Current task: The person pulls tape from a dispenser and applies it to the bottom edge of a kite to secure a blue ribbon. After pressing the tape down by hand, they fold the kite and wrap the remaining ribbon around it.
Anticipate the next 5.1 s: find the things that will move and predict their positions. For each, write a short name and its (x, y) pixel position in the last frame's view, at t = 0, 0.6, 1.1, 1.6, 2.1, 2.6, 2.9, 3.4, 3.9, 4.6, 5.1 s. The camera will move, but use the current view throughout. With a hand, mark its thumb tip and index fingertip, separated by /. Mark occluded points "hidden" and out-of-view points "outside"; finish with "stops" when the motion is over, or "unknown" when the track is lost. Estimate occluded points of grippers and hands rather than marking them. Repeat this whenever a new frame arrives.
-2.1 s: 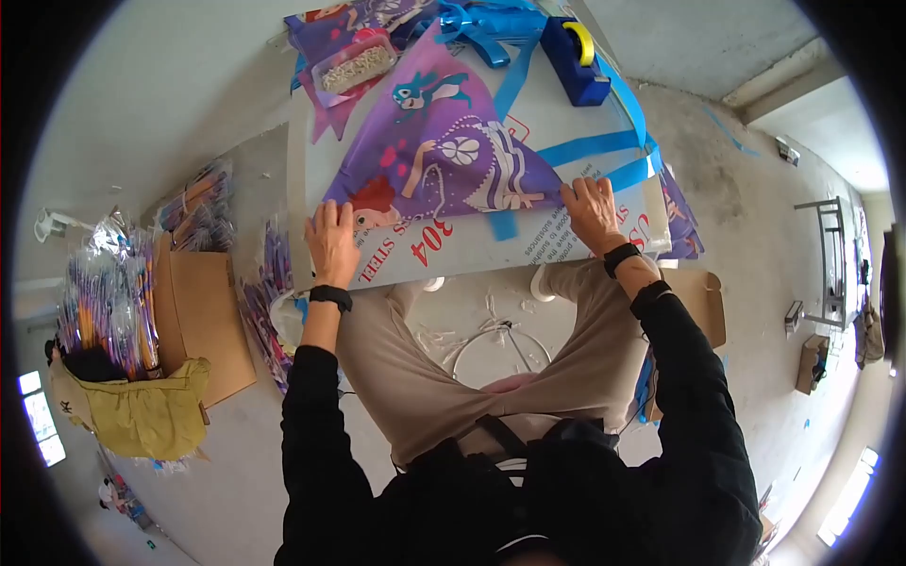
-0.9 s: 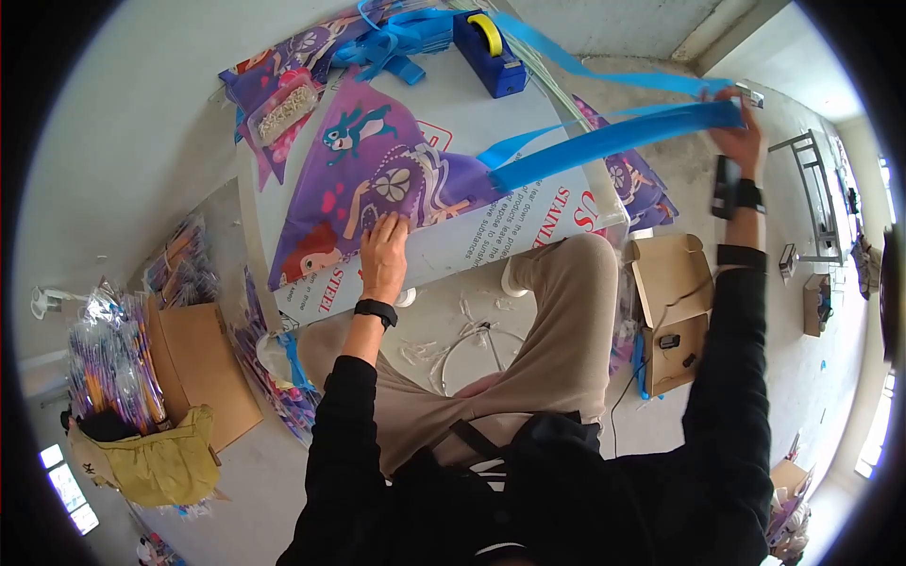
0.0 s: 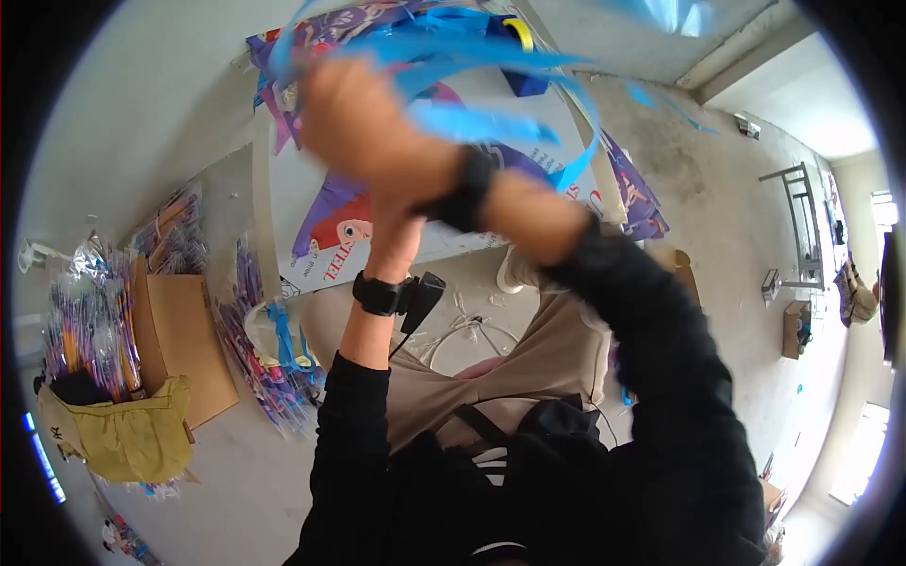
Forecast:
purple mermaid kite: (347, 205) (428, 155) stops
blue ribbon kite tail: (439, 64) (404, 194) (409, 212) (389, 212) (405, 216) (406, 220) (390, 233) (395, 245) (396, 241) (441, 241) (408, 249)
left hand: (435, 182)/(424, 139) (302, 209)/(314, 192) (252, 261)/(249, 265) (469, 186)/(466, 178) (528, 191)/(514, 182) (549, 179)/(534, 176) (521, 215)/(503, 221) (523, 212)/(508, 217) (528, 235)/(516, 238) (383, 295)/(382, 298) (328, 309)/(322, 306)
right hand: (314, 124)/(314, 107) (557, 197)/(561, 181) (554, 202)/(552, 181) (552, 204)/(546, 175) (557, 202)/(551, 175) (551, 197)/(553, 177) (560, 194)/(557, 183) stops

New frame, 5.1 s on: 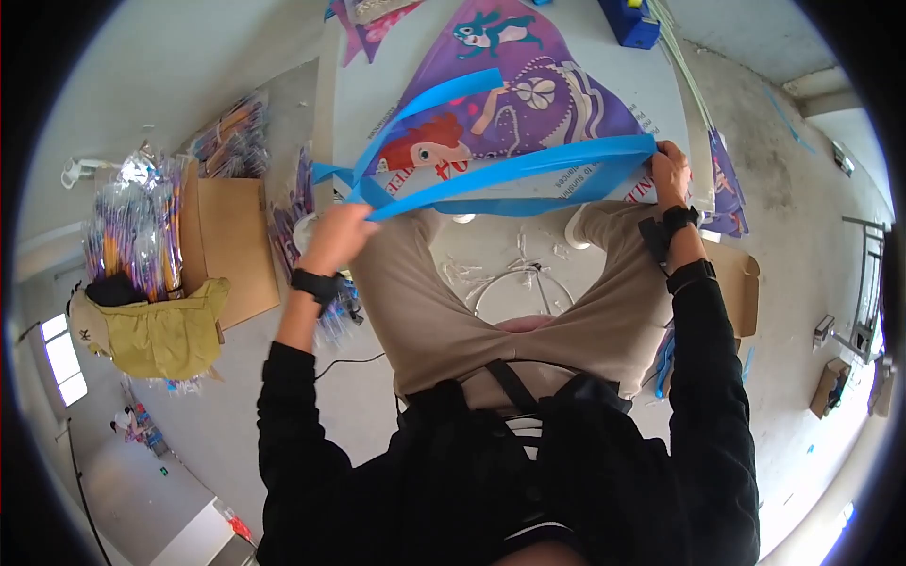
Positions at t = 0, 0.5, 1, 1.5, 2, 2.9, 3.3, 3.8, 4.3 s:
blue ribbon kite tail: (474, 180) (471, 184) (555, 169) (506, 189) (592, 189) (579, 226) (564, 246) (530, 231) (440, 250)
left hand: (375, 230)/(370, 226) (305, 208)/(310, 186) (553, 151)/(554, 138) (471, 136)/(453, 108) (622, 161)/(613, 154) (621, 202)/(611, 204) (602, 232)/(604, 237) (475, 282)/(471, 279) (302, 358)/(300, 347)

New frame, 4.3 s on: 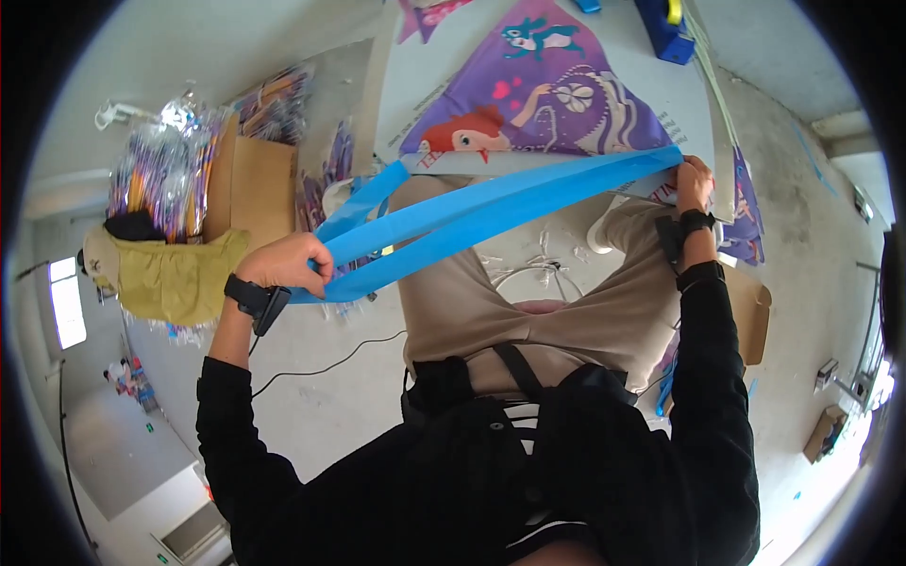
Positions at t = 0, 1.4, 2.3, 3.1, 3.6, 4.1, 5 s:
blue ribbon kite tail: (474, 212) (508, 203) (522, 140) (598, 55) (583, 43) (575, 28) (536, 107)
left hand: (321, 297)/(321, 286) (412, 238)/(403, 229) (374, 129)/(376, 122) outside outside outside (411, 80)/(406, 74)
right hand: (680, 168)/(672, 156) (681, 166)/(674, 157) (673, 189)/(682, 184) (645, 147)/(625, 139) (660, 146)/(624, 147) (679, 131)/(641, 123) (665, 141)/(670, 158)

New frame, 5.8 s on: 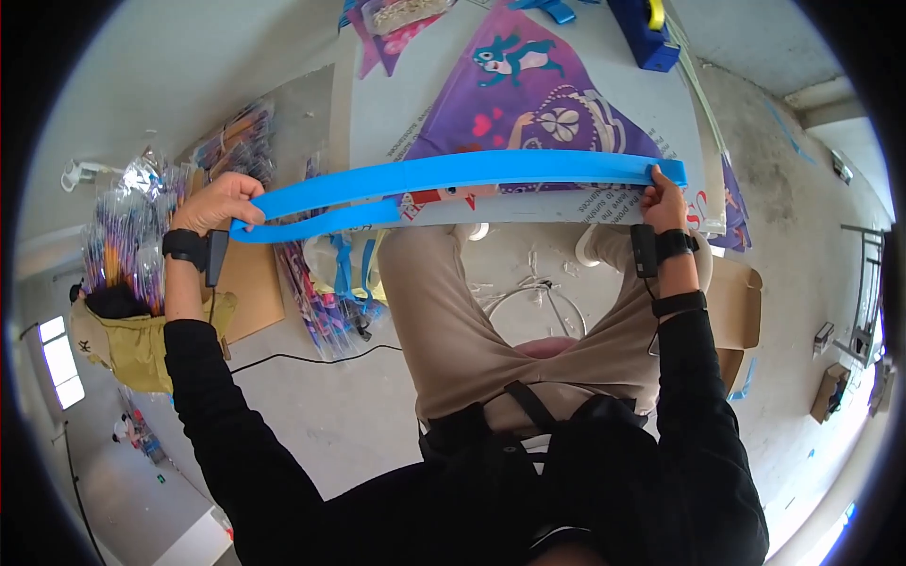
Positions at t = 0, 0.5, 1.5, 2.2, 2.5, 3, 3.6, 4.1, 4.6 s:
blue ribbon kite tail: (446, 171) (480, 180) (560, 173) (540, 176) (535, 178) (553, 175) stops
left hand: (260, 220)/(259, 213) (303, 198)/(303, 181) (553, 189)/(560, 172) (514, 171)/(512, 157) (498, 165)/(483, 170) (490, 175)/(477, 173) (473, 177)/(460, 175) stops
right hand: (654, 165)/(655, 176) (651, 166)/(655, 176) (655, 167)/(657, 180) (653, 167)/(656, 179) (653, 167)/(655, 180) (653, 167)/(654, 177) (651, 194)/(649, 194) (624, 205)/(663, 173) (620, 196)/(658, 164)

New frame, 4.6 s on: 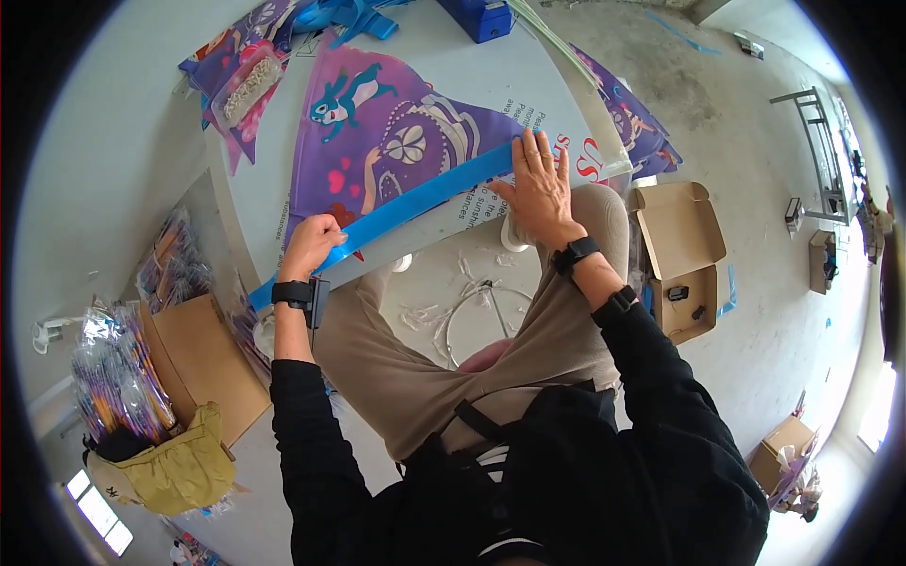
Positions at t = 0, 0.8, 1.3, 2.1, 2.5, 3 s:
right hand: (493, 187)/(520, 136) (559, 147)/(536, 129) (561, 158)/(541, 127) (554, 144)/(535, 133) stops

